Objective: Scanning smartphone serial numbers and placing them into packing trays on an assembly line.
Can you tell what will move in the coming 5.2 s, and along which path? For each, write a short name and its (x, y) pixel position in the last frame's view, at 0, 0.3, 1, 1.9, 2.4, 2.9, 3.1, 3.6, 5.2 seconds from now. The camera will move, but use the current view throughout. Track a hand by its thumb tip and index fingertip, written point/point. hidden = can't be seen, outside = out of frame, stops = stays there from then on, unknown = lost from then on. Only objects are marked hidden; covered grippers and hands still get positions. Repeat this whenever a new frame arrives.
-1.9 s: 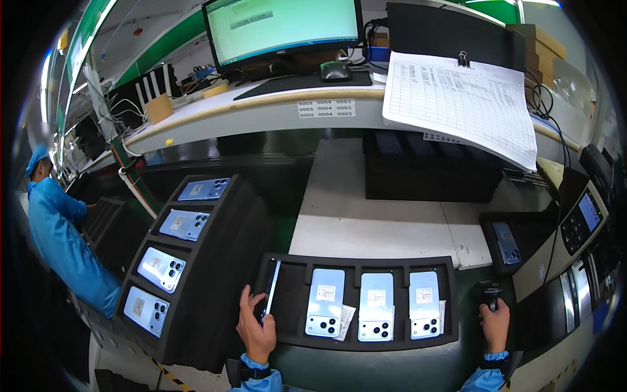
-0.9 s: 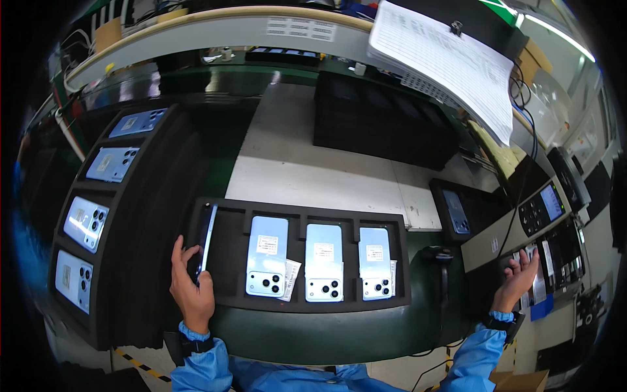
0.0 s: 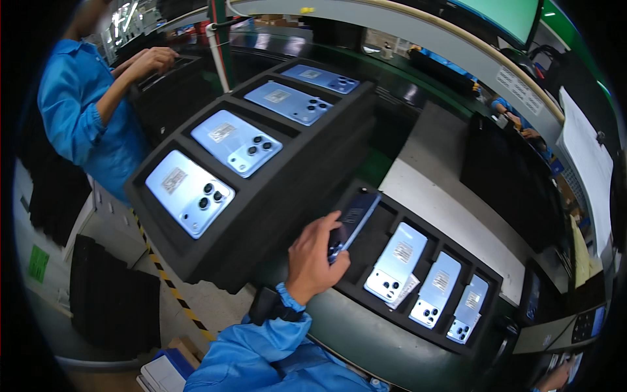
black foam phone tray: (416, 269) (416, 269) (416, 269) (483, 227) (476, 222) stops
black foam phone tray: (257, 125) (257, 125) (257, 125) (257, 125) (254, 121) (285, 146) (305, 160) (415, 306) (410, 298)
light blue smartphone: (353, 223) (354, 217) (365, 230) (447, 193) stops
light blue smartphone: (319, 78) (319, 78) (319, 78) (319, 78) (319, 78) (296, 76) (267, 83) (507, 277) (475, 339)
light blue smartphone: (288, 102) (288, 102) (288, 102) (288, 102) (288, 102) (295, 107) (283, 118) (461, 319) (440, 320)
light blue smartphone: (236, 142) (236, 142) (236, 142) (236, 142) (236, 142) (283, 162) (301, 181) (386, 357) (389, 288)
light blue smartphone: (190, 193) (190, 193) (190, 193) (190, 193) (190, 193) (281, 229) (332, 252) (304, 388) (337, 254)
left hand: (342, 252)/(337, 213) (339, 246)/(337, 207) (355, 262)/(354, 238) (333, 289)/(335, 268) (127, 173)/(140, 163) (179, 264)/(183, 252) (255, 319)/(226, 278) (251, 348)/(290, 304) (278, 262)/(295, 253)
right hand: (564, 360)/(564, 359) (499, 329)/(497, 316) (411, 333)/(425, 322) (484, 265)/(491, 253) (403, 288)/(403, 282) (376, 165)/(343, 172) (378, 157)/(349, 166) (505, 304)/(483, 282) (502, 336)/(482, 332)

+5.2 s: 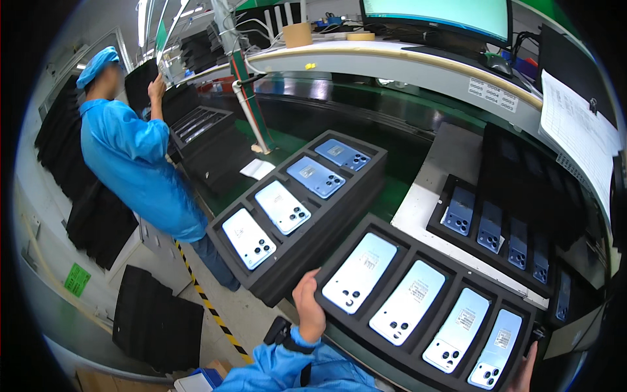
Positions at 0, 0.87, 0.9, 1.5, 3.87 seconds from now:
black handheld barcode scanner: (534, 336) (534, 336) (534, 336) (540, 348) (536, 340)
black foam phone tray: (431, 312) (434, 293) stops
light blue smartphone: (496, 348) (496, 326) (496, 326) (496, 326) (504, 333)
light blue smartphone: (457, 329) (460, 315) stops
light blue smartphone: (408, 302) (406, 276) stops
light blue smartphone: (360, 272) (366, 252) stops
left hand: (308, 281)/(324, 274) (301, 255)/(306, 244) (297, 253)/(302, 240) outside (516, 326)/(522, 300)
right hand: (530, 344)/(511, 343) (524, 335)/(531, 330) (526, 340)/(540, 333) (537, 349)/(554, 328) (529, 341)/(546, 328)

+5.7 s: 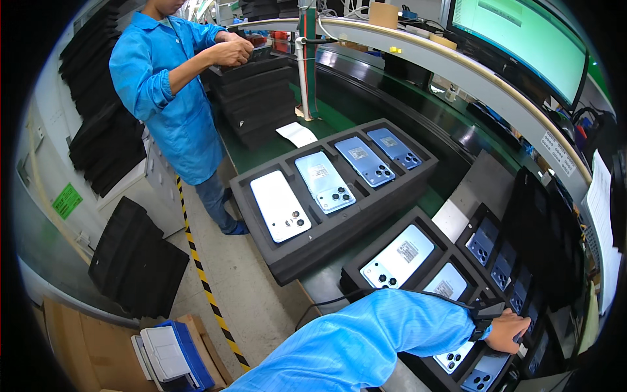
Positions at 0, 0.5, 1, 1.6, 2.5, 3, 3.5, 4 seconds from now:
black handheld barcode scanner: hidden hidden hidden (511, 375) (481, 363) (501, 357) hidden hidden
light blue smartphone: (458, 348) (458, 348) (458, 348) (458, 348) (456, 333) (470, 344) (470, 341) (466, 340)
left hand: (509, 349)/(516, 333) (508, 348)/(515, 332) (511, 352)/(518, 336) (506, 350)/(511, 334) (478, 317)/(484, 314) (491, 330)/(490, 323) (499, 323)/(500, 310) (494, 317)/(496, 306)

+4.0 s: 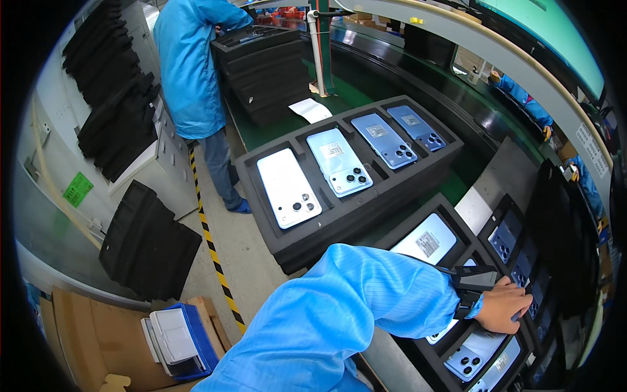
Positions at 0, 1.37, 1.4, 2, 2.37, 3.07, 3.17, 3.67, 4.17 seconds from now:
light blue smartphone: (480, 348) (485, 342) (485, 342) (485, 347) (484, 350) (483, 348) (483, 347) (483, 346) (492, 337)
right hand: (506, 389)/(506, 388) (505, 386)/(505, 388) (505, 386)/(506, 388) (507, 391)/outside (538, 385)/(559, 372) unknown

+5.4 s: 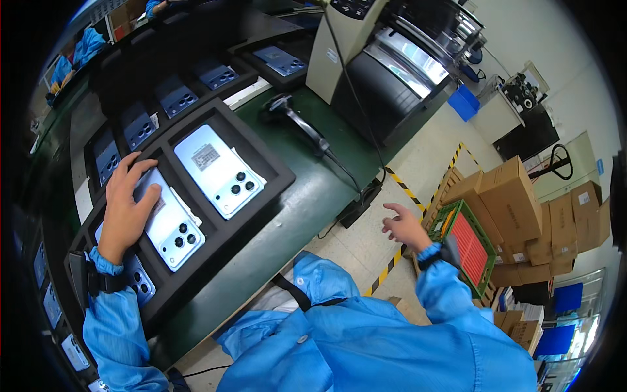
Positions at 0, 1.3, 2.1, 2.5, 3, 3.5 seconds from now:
black handheld barcode scanner: (297, 120) (238, 114) (174, 197) (229, 154) (275, 124) (304, 108)
light blue smartphone: (168, 218) (151, 229) stops
light blue smartphone: (129, 269) (143, 244) (144, 241) (140, 255) (127, 264) (128, 266)
left hand: (149, 191)/(146, 163) (131, 191)/(132, 187) (135, 189)/(138, 188) (135, 199)/(132, 200) (120, 201)/(117, 201) (123, 207)/(119, 206)
right hand: (383, 221)/(384, 206) (238, 103)/(227, 120) (189, 197)/(190, 210) (308, 112)/(309, 105) (294, 117)/(301, 113) (299, 124)/(295, 117)

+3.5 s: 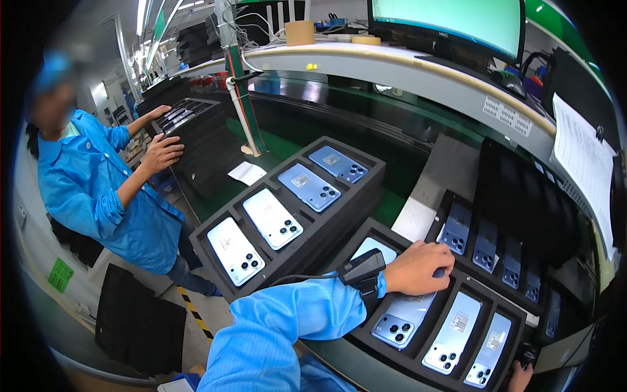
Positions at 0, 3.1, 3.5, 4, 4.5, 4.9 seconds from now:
black handheld barcode scanner: (527, 359) hidden (522, 362) (522, 362) (522, 362) (540, 358)
light blue smartphone: (370, 258) (370, 258) (370, 258) (370, 265) (368, 274) (356, 275)
left hand: (443, 281)/(441, 274) (453, 279)/(457, 259) (432, 274)/(445, 249) (362, 276)/(373, 250) (356, 295)/(360, 266) (351, 307)/(348, 284)
right hand: (515, 362)/(519, 355) (423, 338)/(424, 336) outside outside (514, 376)/(528, 370) (542, 343)/(533, 338)

